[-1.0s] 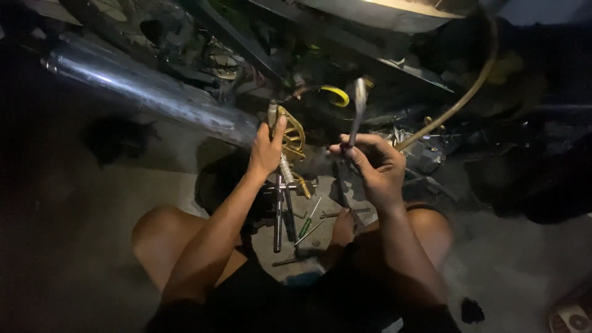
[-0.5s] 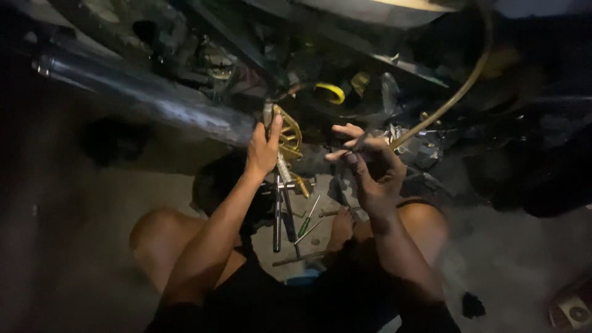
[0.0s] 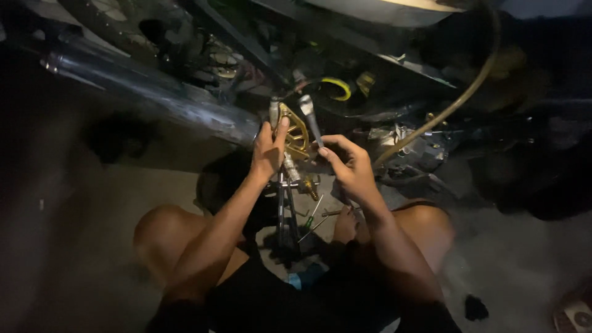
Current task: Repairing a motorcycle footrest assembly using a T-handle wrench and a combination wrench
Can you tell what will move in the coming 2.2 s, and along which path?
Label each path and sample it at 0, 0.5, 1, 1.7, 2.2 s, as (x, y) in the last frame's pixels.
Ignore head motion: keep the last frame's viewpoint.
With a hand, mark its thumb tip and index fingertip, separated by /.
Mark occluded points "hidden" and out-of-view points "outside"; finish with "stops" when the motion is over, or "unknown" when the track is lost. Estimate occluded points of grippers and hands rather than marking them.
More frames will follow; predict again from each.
gold motorcycle footrest assembly: (293, 143) (293, 145) (294, 150) (295, 148) (306, 143)
silver ring wrench: (318, 139) (309, 149) (330, 148) (334, 152) (338, 154)
left hand: (289, 121)/(279, 131) (285, 122)/(281, 137) (288, 112)/(278, 123) (278, 119)/(283, 123) (279, 136)/(294, 143)
right hand: (321, 152)/(318, 145) (306, 151)/(305, 146) (329, 146)/(330, 138) (315, 154)/(315, 157) (326, 151)/(324, 153)

